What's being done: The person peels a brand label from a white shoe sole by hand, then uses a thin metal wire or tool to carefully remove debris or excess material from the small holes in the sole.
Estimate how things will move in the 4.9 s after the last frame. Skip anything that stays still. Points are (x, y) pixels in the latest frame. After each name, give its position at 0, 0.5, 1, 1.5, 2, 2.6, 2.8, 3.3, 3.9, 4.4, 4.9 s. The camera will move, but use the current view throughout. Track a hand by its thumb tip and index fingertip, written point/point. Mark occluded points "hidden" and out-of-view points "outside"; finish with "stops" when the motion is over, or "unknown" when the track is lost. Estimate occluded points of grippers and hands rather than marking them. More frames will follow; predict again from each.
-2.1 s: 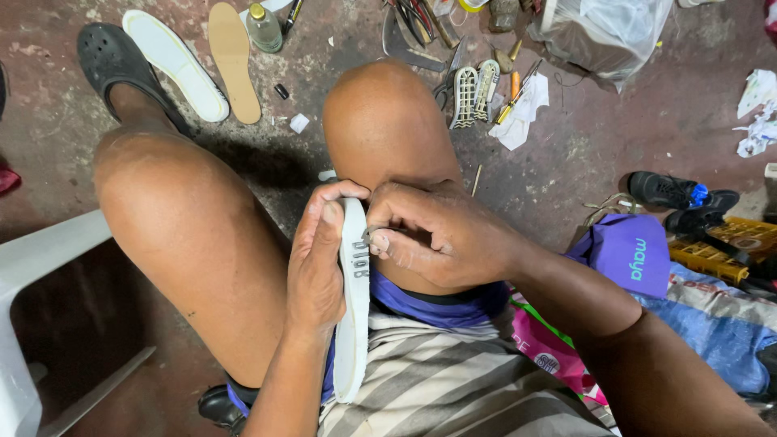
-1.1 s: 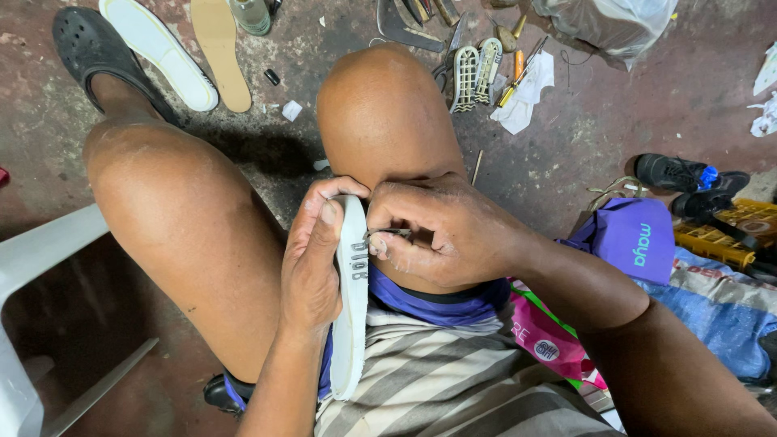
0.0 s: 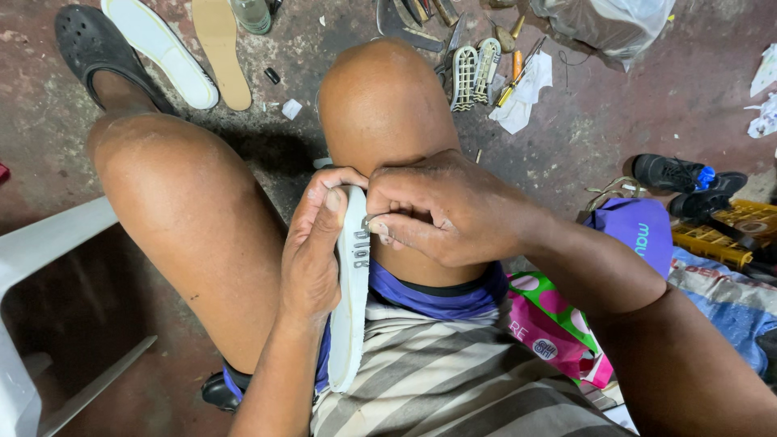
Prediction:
right hand: (376, 227)/(380, 225) (374, 223)/(380, 220) (370, 226)/(379, 214) (377, 225)/(381, 211) (373, 226)/(379, 211) (372, 225)/(380, 212) (371, 227)/(378, 213) (376, 225)/(378, 209) (373, 220)/(378, 208) (380, 222)/(377, 209) (379, 229)/(381, 214)

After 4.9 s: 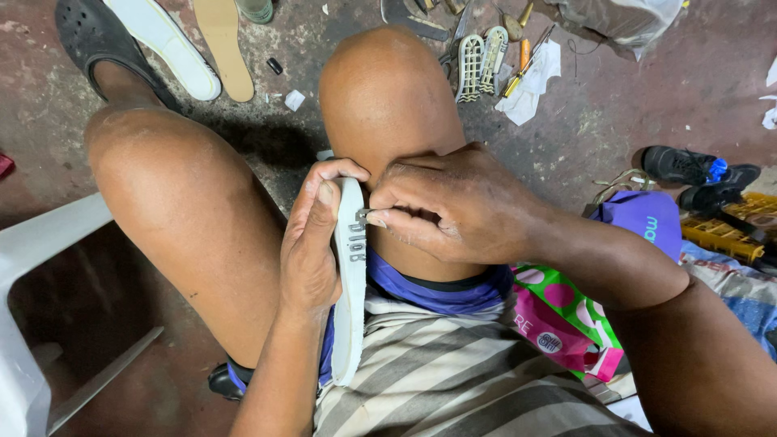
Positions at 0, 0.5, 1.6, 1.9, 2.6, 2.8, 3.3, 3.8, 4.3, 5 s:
right hand: (379, 224)/(382, 208) (380, 219)/(380, 206) (377, 220)/(366, 206) (378, 215)/(366, 202) (372, 214)/(364, 202) (374, 215)/(364, 201) (377, 225)/(373, 207) (381, 223)/(384, 206) stops

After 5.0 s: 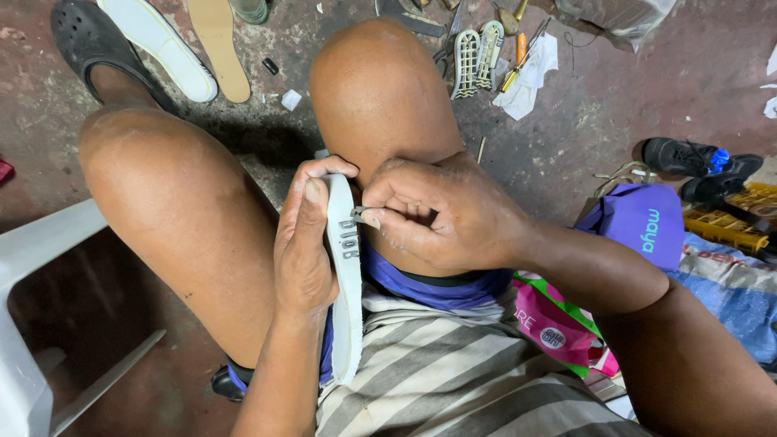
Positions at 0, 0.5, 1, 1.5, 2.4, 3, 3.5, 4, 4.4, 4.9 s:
right hand: (373, 222)/(379, 212) (373, 219)/(371, 208) (368, 211)/(374, 212) (377, 223)/(376, 202) (372, 229)/(367, 208) stops

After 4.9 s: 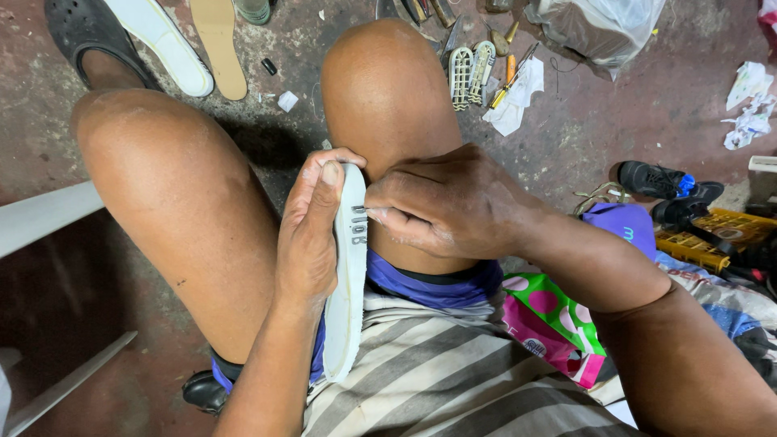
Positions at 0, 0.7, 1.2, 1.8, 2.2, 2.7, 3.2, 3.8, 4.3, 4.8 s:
white shoe sole with DIOR lettering: (350, 271) (350, 270) (352, 269) (350, 269) (348, 269) (347, 267) (333, 253) (320, 256) stops
small thin metal blade: (367, 209) (370, 209) (370, 206) (368, 206) (370, 200) (367, 195) (342, 197) (324, 203) (324, 204) (332, 202)
left hand: (328, 169)/(358, 164) (331, 171)/(358, 164) (332, 169)/(359, 164) (329, 168)/(357, 163) (325, 166)/(356, 163) (314, 164)/(349, 161) (256, 182)/(292, 147) (242, 196)/(269, 157) (245, 194)/(271, 159) (251, 172)/(300, 151)
right hand: (379, 219)/(377, 201) (391, 225)/(390, 208) (388, 221)/(391, 204) (392, 223)/(390, 204) (381, 216)/(377, 195) (375, 209)/(379, 189) (339, 217)/(355, 204) (324, 215)/(341, 208) (322, 217)/(339, 210) (341, 201)/(340, 185)

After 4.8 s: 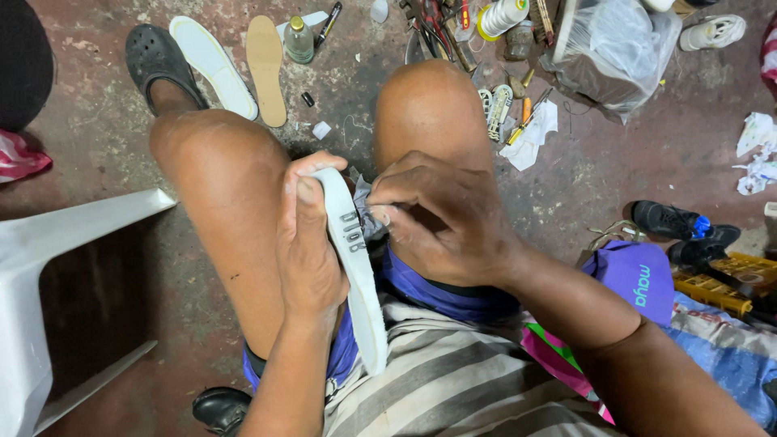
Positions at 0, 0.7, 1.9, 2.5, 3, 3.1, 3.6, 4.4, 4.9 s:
left hand: (300, 183)/(339, 167) (314, 177)/(353, 172) (316, 176)/(350, 171) (310, 176)/(351, 170) (310, 177)/(351, 172) (311, 176)/(350, 171) (308, 176)/(350, 173) (294, 184)/(327, 165) (305, 191)/(312, 171)
right hand: (377, 211)/(379, 197) (379, 221)/(379, 206) (372, 219)/(375, 207) (368, 218)/(373, 205) (377, 219)/(374, 207) (375, 219)/(374, 206) (367, 218)/(368, 205) (366, 218)/(378, 211) (364, 221)/(377, 214)

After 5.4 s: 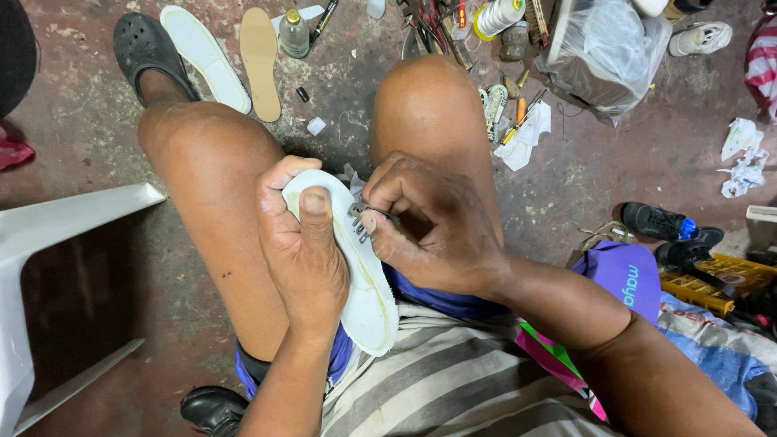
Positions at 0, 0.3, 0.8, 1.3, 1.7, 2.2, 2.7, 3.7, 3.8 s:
white shoe sole with DIOR lettering: (359, 262) (359, 262) (345, 265) stops
small thin metal blade: (363, 211) (366, 212) (355, 217) (350, 223) (350, 224) (350, 227) (352, 227) (358, 222) (358, 222)
left hand: (314, 193)/(315, 174) (317, 194)/(314, 168) (273, 199)/(316, 171) (271, 204)/(318, 169) (271, 203)/(324, 172) (274, 202)/(325, 176) (279, 207)/(320, 175) (287, 213)/(326, 177) (286, 213)/(324, 177)
right hand: (364, 220)/(381, 212) (369, 223)/(381, 211) (362, 221)/(369, 225) (358, 232)/(363, 229) (359, 235)/(368, 231) (357, 236)/(364, 237) (353, 242)/(368, 232) (357, 234)/(364, 230) (356, 236)/(363, 232)

